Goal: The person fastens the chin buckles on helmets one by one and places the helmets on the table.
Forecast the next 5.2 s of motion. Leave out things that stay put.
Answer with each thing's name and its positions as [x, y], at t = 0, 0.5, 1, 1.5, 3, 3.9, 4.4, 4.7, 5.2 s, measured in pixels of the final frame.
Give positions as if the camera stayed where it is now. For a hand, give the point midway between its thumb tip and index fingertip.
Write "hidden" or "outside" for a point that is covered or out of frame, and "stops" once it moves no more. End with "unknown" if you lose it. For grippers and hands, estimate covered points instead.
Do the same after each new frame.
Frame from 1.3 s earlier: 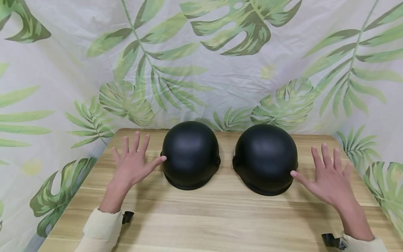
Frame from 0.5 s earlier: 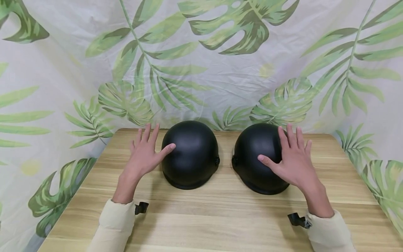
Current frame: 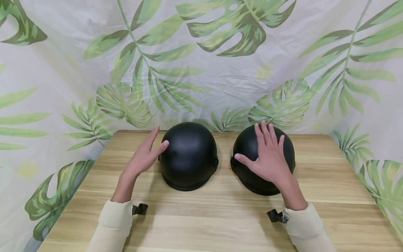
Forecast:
black helmet: [188, 155] [188, 155] [188, 155] [188, 155] [185, 152] [181, 149] [183, 148] stops
left hand: [157, 134] [155, 135] [155, 138] [154, 142] [156, 138] [154, 133] [158, 135] [158, 132] [157, 128]
right hand: [238, 139] [218, 140] [206, 137] [202, 142] stops

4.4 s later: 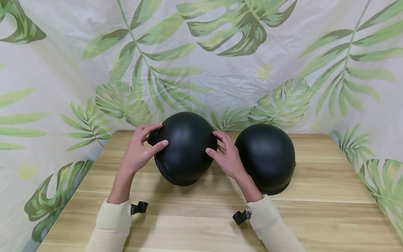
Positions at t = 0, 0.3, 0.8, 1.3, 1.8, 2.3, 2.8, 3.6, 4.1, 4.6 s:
black helmet: [183, 148] [183, 148] [185, 146] [187, 147] [189, 148] [190, 147] [193, 148] [195, 150] [196, 146] [192, 147]
left hand: [158, 134] [158, 132] [157, 127] [161, 128] [168, 129] [176, 131] [182, 134] [170, 135] [160, 140] [160, 141]
right hand: [202, 140] [202, 142] [201, 142] [200, 143] [201, 142] [202, 142] [201, 141] [203, 137] [213, 135] [214, 142]

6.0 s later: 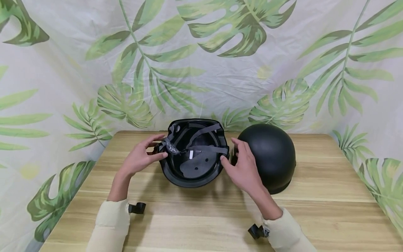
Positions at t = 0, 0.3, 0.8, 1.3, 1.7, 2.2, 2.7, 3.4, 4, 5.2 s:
left hand: [159, 143] [154, 142] [148, 140] [152, 142] [153, 140] [150, 134] [154, 133] [155, 132] [150, 130] [161, 127]
right hand: [218, 147] [201, 141] [168, 137] [160, 139] [161, 139] [165, 133] [163, 133] [168, 130] [191, 125] [208, 135]

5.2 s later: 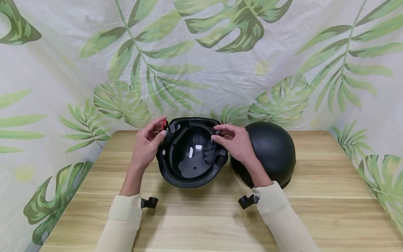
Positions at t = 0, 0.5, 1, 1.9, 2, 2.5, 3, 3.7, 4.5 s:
left hand: [159, 124] [174, 137] [178, 140] [181, 142] [181, 142] [182, 143] [181, 143] [184, 144] [183, 147]
right hand: [206, 133] [203, 137] [197, 139] [191, 142] [191, 142] [194, 141] [194, 140] [190, 143] [191, 145]

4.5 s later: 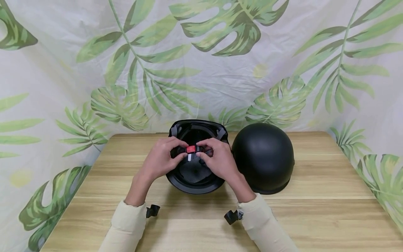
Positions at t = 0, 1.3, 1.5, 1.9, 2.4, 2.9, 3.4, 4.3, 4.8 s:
black helmet: [196, 157] [195, 156] [194, 154] [193, 153] [190, 151] [186, 149] stops
left hand: [181, 151] [177, 151] [172, 149] [164, 143] [159, 136] [152, 135] [152, 137] [153, 134] [157, 136]
right hand: [189, 149] [196, 146] [204, 145] [213, 144] [210, 144] [207, 146] [205, 150] [204, 155] [203, 156]

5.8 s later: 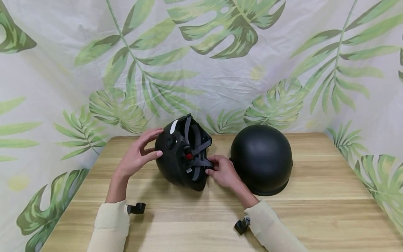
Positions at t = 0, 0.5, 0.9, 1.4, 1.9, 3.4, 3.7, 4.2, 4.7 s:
right hand: [200, 164] [200, 163] [199, 157] [191, 136] [173, 129] [185, 129] [189, 130] [200, 132] [203, 135]

